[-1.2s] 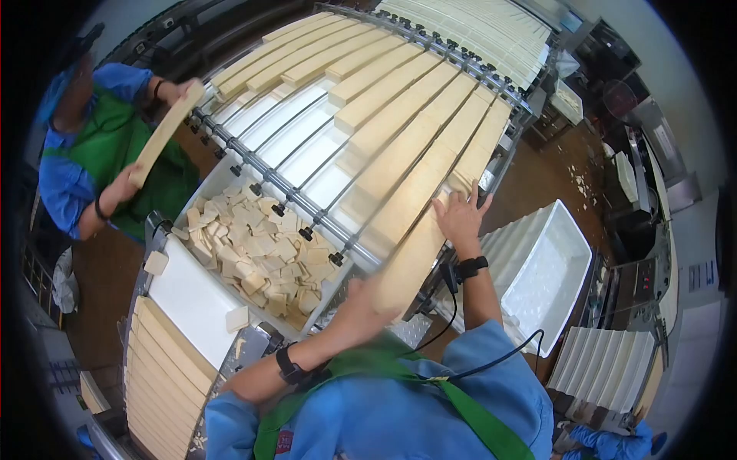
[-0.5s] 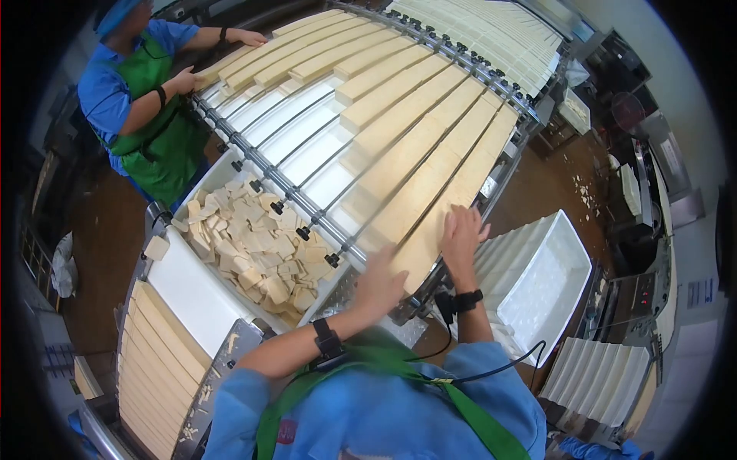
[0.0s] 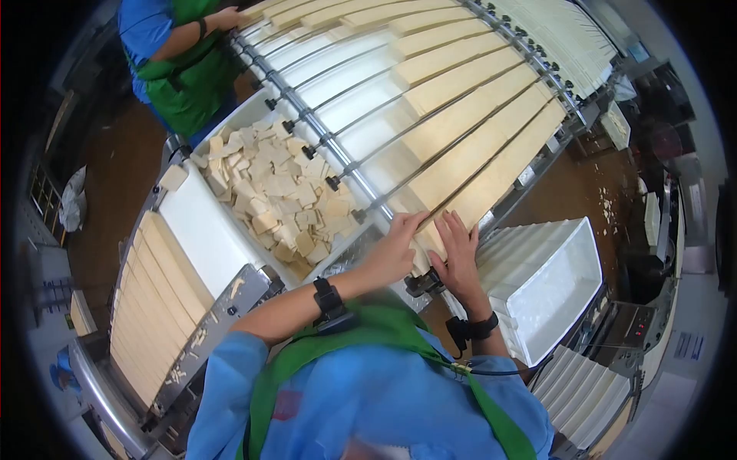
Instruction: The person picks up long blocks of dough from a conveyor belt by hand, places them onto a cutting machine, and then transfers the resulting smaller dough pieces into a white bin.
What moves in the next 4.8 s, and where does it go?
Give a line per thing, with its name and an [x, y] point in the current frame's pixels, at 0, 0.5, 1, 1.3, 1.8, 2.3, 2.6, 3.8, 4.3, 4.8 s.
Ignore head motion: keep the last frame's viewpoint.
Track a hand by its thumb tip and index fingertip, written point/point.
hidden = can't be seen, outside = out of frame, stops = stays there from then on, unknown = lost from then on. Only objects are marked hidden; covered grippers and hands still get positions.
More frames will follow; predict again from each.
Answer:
long pale dough block: [469, 205] [471, 204] [475, 199] [479, 195] [500, 184] stops
long pale dough block: [162, 276] [162, 276] [162, 276] [162, 276] [162, 276] [162, 276] [163, 287] [196, 250] [219, 210] [323, 90]
small dough offcut: [419, 260] [389, 252] [294, 241] hidden hidden hidden hidden hidden hidden hidden
left hand: [406, 250]/[425, 212] [373, 248]/[394, 215] [300, 244]/[288, 227] [308, 262]/[302, 253] [300, 278]/[295, 265] [208, 330]/[198, 332] [186, 323]/[174, 335] [195, 300]/[167, 295] [206, 264]/[180, 251] [285, 119]/[266, 86]
right hand: [428, 253]/[435, 219] [425, 255]/[419, 248] [422, 251]/[415, 244] [425, 248]/[415, 240] [414, 258]/[413, 223] [221, 270]/[191, 251] [147, 293]/[131, 278] [178, 212]/[182, 197] [216, 167]/[229, 146] [351, 49]/[365, 48]

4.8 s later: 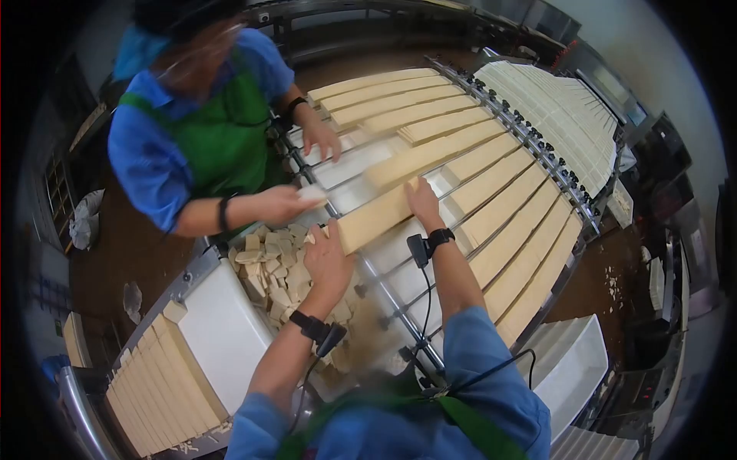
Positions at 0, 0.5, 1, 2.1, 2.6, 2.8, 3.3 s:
long pale dough block: [375, 217] [408, 202] [425, 183] [409, 192] stops
long pale dough block: [190, 368] [190, 368] [190, 368] [186, 378] [216, 363] [222, 352] [307, 296]
small dough offcut: hidden [362, 223] [283, 269] hidden hidden hidden hidden
left hand: [350, 258]/[333, 221] [374, 221]/[355, 200] [297, 293]/[288, 270] [205, 419]/[187, 423] [214, 406]/[192, 403] [225, 400]/[196, 389] [272, 347]/[246, 321]
right hand: [407, 180]/[418, 178] [387, 205]/[401, 183] [348, 230]/[353, 201] [152, 349]/[151, 337] [187, 319]/[192, 302] [207, 318]/[213, 301] [334, 253]/[351, 235]

